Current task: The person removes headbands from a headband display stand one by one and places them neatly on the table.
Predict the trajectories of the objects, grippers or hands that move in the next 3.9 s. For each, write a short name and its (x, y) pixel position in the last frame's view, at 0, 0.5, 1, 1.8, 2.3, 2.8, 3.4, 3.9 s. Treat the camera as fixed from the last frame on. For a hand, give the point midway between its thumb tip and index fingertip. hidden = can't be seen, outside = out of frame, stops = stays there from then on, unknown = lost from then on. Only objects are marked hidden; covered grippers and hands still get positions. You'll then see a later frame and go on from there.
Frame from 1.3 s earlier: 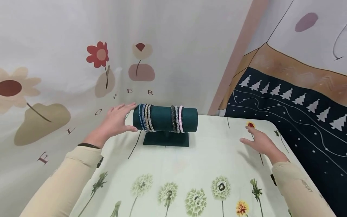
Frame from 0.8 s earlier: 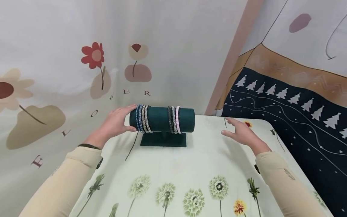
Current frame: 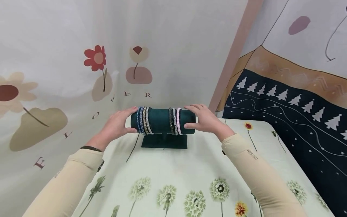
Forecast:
pink beaded headband: (178, 121) (178, 121) (179, 121) (181, 121) (181, 121) (182, 120) (189, 120) (195, 121)
right hand: (180, 117) (173, 120) (174, 119) (175, 118) (175, 120) (175, 119) (181, 120) (187, 120)

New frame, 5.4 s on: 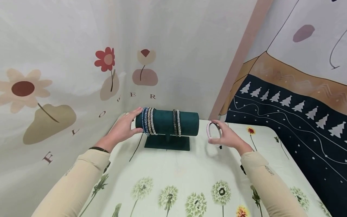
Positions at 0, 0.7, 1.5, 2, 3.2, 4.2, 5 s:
pink beaded headband: (213, 133) (201, 145) (202, 144) stops
right hand: (205, 130) (195, 144) (195, 145) (194, 144) (193, 145) (186, 104) (174, 113)

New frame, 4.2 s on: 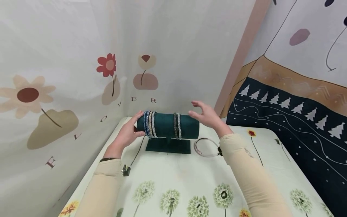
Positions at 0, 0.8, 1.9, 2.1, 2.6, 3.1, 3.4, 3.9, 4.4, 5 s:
silver rhinestone black headband: (179, 126) (179, 126) (179, 126) (179, 126) (179, 126) (181, 125) (185, 125) (193, 125) (196, 125) (192, 126)
right hand: (186, 107) (174, 117) (174, 123) (174, 124) (174, 125) (175, 124) (178, 124) (186, 124) stops

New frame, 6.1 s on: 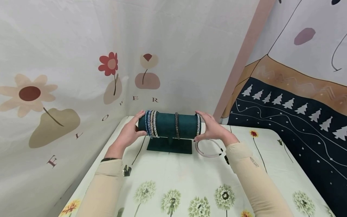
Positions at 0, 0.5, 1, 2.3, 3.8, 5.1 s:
silver rhinestone black headband: (198, 125) (202, 126) (207, 129) (252, 142) (231, 148) (230, 149)
right hand: (190, 125) (193, 125) (202, 127) (246, 135) (225, 148) (224, 151)

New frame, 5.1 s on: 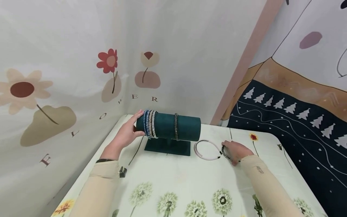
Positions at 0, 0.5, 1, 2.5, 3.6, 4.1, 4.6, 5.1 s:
dark gray beaded headband: (176, 127) (176, 127) (176, 127) (176, 127) (176, 126) (179, 125) (188, 125) (196, 126)
right hand: (223, 154) (223, 154) (223, 153) (204, 115) (170, 124) (172, 124) (179, 125) (187, 126)

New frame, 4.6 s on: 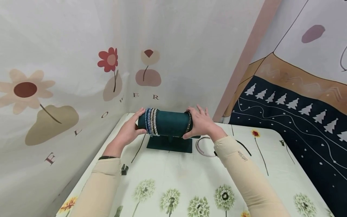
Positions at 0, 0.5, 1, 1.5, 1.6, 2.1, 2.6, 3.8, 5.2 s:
dark gray beaded headband: (189, 122) (198, 123) (205, 124) (207, 126) (208, 127) (218, 129) (239, 129) (269, 145) (259, 154)
right hand: (180, 123) (188, 123) (195, 124) (198, 126) (200, 127) (215, 127) (242, 125) (263, 141) (256, 156)

